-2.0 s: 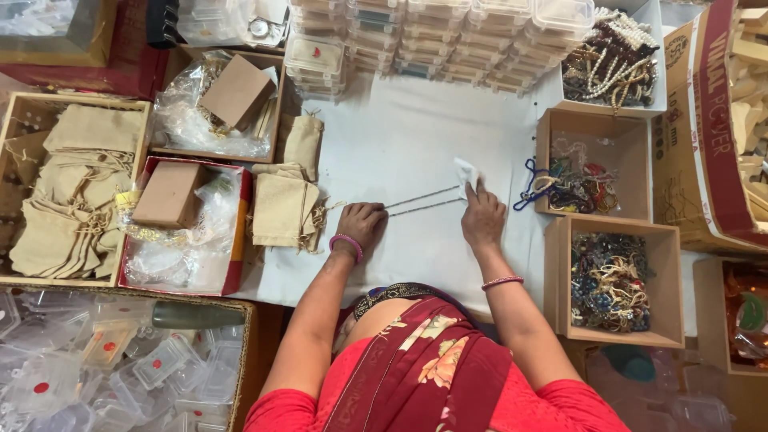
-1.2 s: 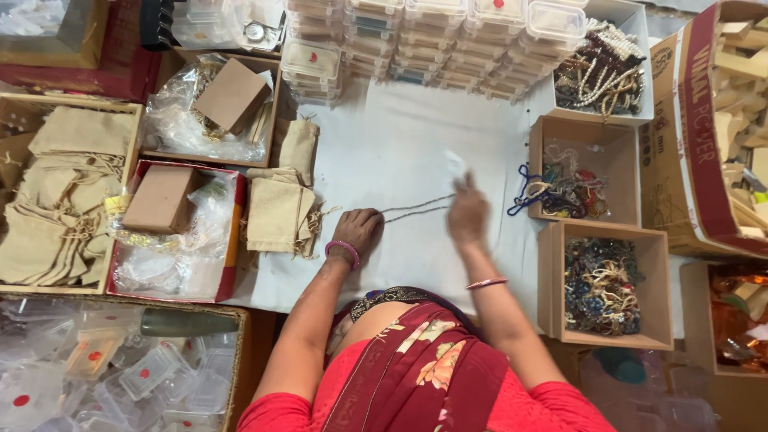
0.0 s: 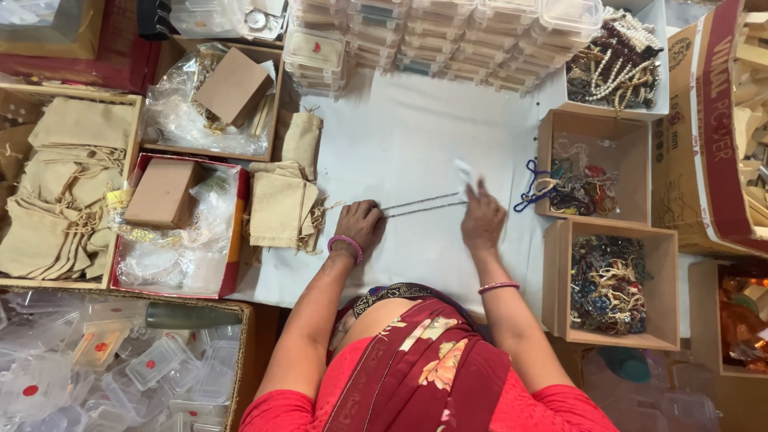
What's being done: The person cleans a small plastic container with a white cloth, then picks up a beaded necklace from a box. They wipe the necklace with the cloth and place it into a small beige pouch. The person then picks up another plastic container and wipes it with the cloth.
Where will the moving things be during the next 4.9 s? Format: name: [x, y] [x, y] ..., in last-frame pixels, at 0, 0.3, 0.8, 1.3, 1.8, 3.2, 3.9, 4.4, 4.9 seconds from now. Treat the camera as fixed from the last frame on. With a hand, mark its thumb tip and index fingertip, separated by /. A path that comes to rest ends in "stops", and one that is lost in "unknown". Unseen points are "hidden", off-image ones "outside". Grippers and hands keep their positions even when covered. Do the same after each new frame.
dark beaded necklace: [422, 204] [435, 201] [423, 204] [415, 208] [427, 206] [417, 213] [405, 220] [414, 217] [416, 210]
white cloth: [464, 175] [399, 195] [471, 176] [430, 191] [390, 205] [421, 183] [413, 197] [447, 181] [452, 184]
left hand: [384, 220]/[380, 215] [385, 221]/[380, 212] [384, 219]/[378, 213] [382, 219]/[377, 213] [385, 215]/[375, 211] [388, 213]/[383, 208] [381, 209]/[379, 195] stops
right hand: [472, 203]/[469, 186] [410, 212]/[398, 197] [477, 205]/[469, 186] [452, 210]/[438, 198] [414, 224]/[397, 210] [436, 210]/[426, 193] [437, 219]/[419, 200] [452, 203]/[444, 186] [457, 209]/[448, 193]

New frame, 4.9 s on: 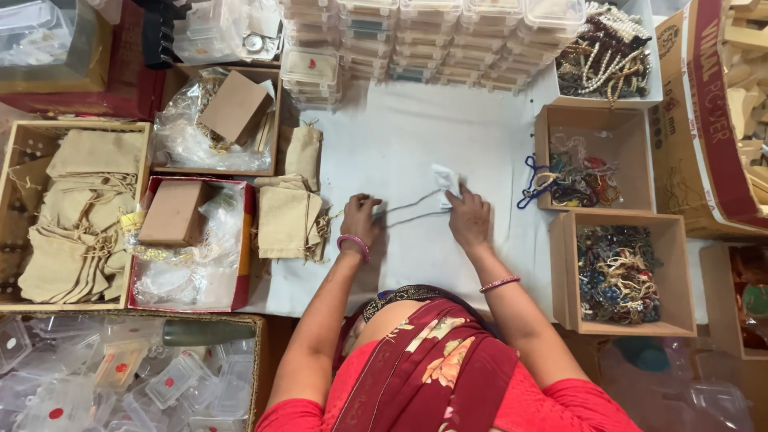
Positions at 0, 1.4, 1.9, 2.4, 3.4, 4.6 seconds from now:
dark beaded necklace: [413, 211] [411, 212] [422, 209] [414, 206] [393, 202] [388, 203]
white cloth: [445, 182] [432, 168] [460, 168] [485, 198] stops
left hand: [379, 218]/[378, 201] [384, 222]/[380, 210] [382, 223]/[381, 215] [393, 207]/[396, 202] [376, 179]/[388, 179] [375, 185]/[394, 189]
right hand: [453, 207]/[443, 192] [445, 197]/[436, 179] [474, 198]/[463, 177] [405, 216]/[400, 208] [412, 201]/[412, 207] [400, 221]/[402, 215]

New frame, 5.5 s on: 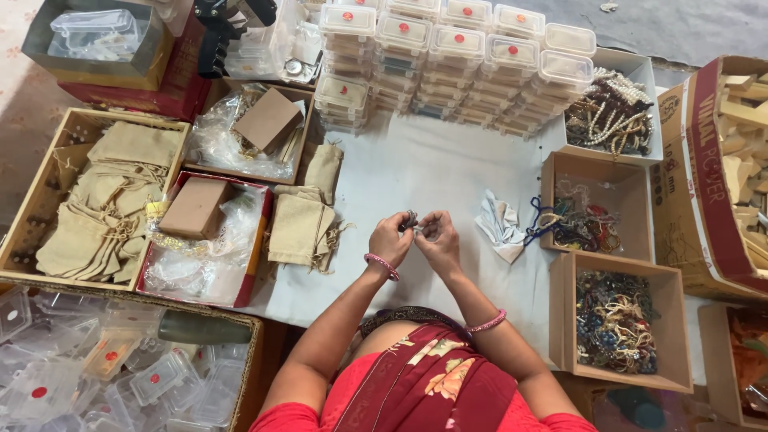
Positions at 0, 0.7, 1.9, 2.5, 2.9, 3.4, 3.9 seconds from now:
dark beaded necklace: [413, 223] [415, 232] [414, 238] [414, 243] [418, 250] [408, 239] [409, 230]
small beige pouch: [295, 229] [295, 229] [295, 229] [295, 229] [295, 215] [362, 218] [407, 215]
left hand: [411, 229]/[410, 217] [410, 240]/[413, 238] [412, 243]/[409, 237] [416, 263]/[414, 254] [288, 247]/[290, 240] [385, 231]/[379, 228] [400, 217]/[394, 219]
right hand: [417, 233]/[427, 220] [415, 242]/[415, 225] [415, 244]/[419, 236] [420, 231]/[413, 229] [423, 235]/[415, 235] [414, 225]/[403, 221] [417, 232]/[412, 216]

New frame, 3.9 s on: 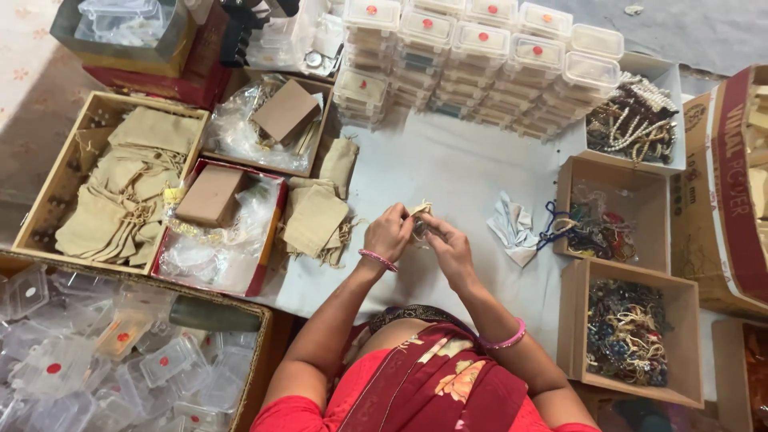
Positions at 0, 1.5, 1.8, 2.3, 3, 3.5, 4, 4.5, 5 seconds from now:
small beige pouch: [419, 216] [426, 221] [425, 222] [425, 218] [425, 215] [433, 231] [428, 239] [430, 226] [471, 185]
left hand: [411, 217]/[405, 218] [414, 248]/[416, 242] [411, 245]/[408, 237] [419, 252]/[428, 235] [423, 257]/[429, 231] [426, 222]/[437, 203] [425, 235]/[417, 222] [430, 236]/[427, 220] [416, 250]/[417, 232]
right hand: [428, 233]/[423, 216] [429, 257]/[425, 253] [434, 248]/[430, 247] [425, 262]/[425, 255] [433, 256]/[427, 251] [440, 227]/[439, 214] [440, 234]/[441, 230] [434, 236]/[435, 228] [466, 208]/[476, 186]

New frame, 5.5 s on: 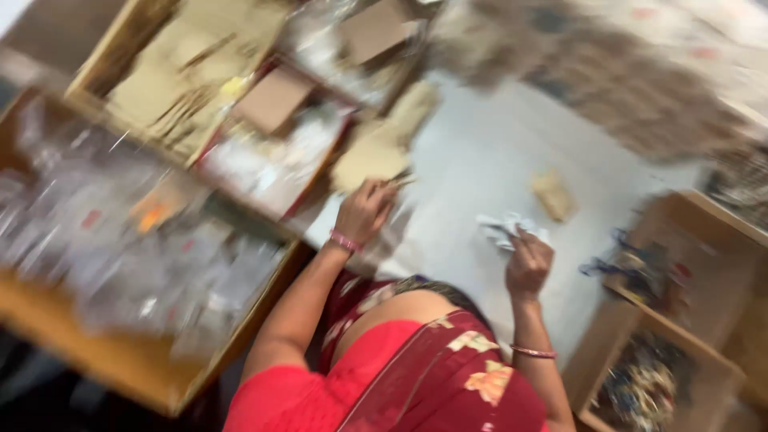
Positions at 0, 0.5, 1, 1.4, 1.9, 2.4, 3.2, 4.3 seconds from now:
white cloth: [510, 230] [496, 211] [500, 217] [506, 216] [548, 225] [555, 216] [518, 217] [523, 208]
clear plastic container: hidden hidden hidden hidden hidden hidden [190, 243] [453, 210]
left hand: [390, 206]/[391, 191] [205, 248]/[189, 253] [229, 294]/[195, 285] [139, 229]/[117, 225] [62, 190]/[25, 187] [106, 193]/[103, 193] [220, 248]/[213, 232] [447, 199]/[445, 180]
right hand: [521, 247]/[511, 235] [500, 228]/[493, 214] [504, 236]/[498, 218] [511, 238]/[506, 222] [550, 255]/[553, 242] [557, 247]/[559, 238] [515, 233]/[516, 218] [523, 231]/[522, 203]

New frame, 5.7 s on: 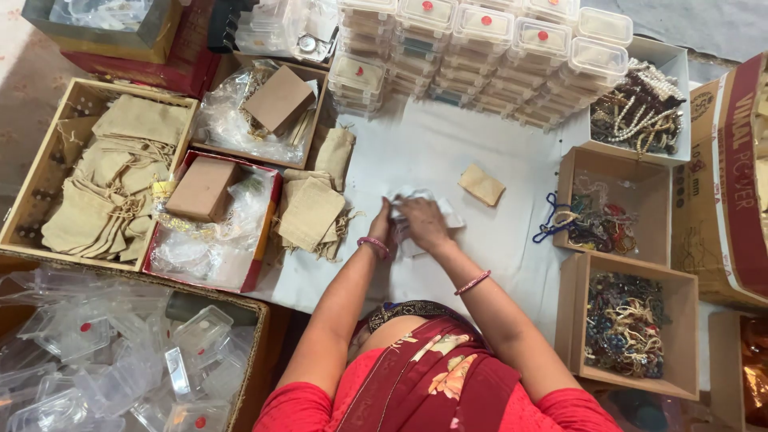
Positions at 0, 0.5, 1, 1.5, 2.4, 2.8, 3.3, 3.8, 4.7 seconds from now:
white cloth: [430, 210] [427, 208] [441, 216] [451, 211] [443, 210] [421, 217] [435, 218] [453, 216] [437, 206]
left hand: [389, 198]/[407, 201] [398, 203]/[402, 199] [400, 204]/[405, 197] [384, 197]/[408, 201] [399, 210]/[406, 203] [374, 196]/[405, 200] [389, 198]/[409, 202] [403, 209]/[410, 204] [396, 201]/[407, 207]
right hand: [407, 219]/[397, 204] [412, 215]/[403, 200] [411, 225]/[419, 218] [431, 215]/[427, 208] [419, 211]/[424, 204] [413, 227]/[401, 209] [414, 226]/[402, 222] [433, 215]/[426, 205] [411, 226]/[403, 213]

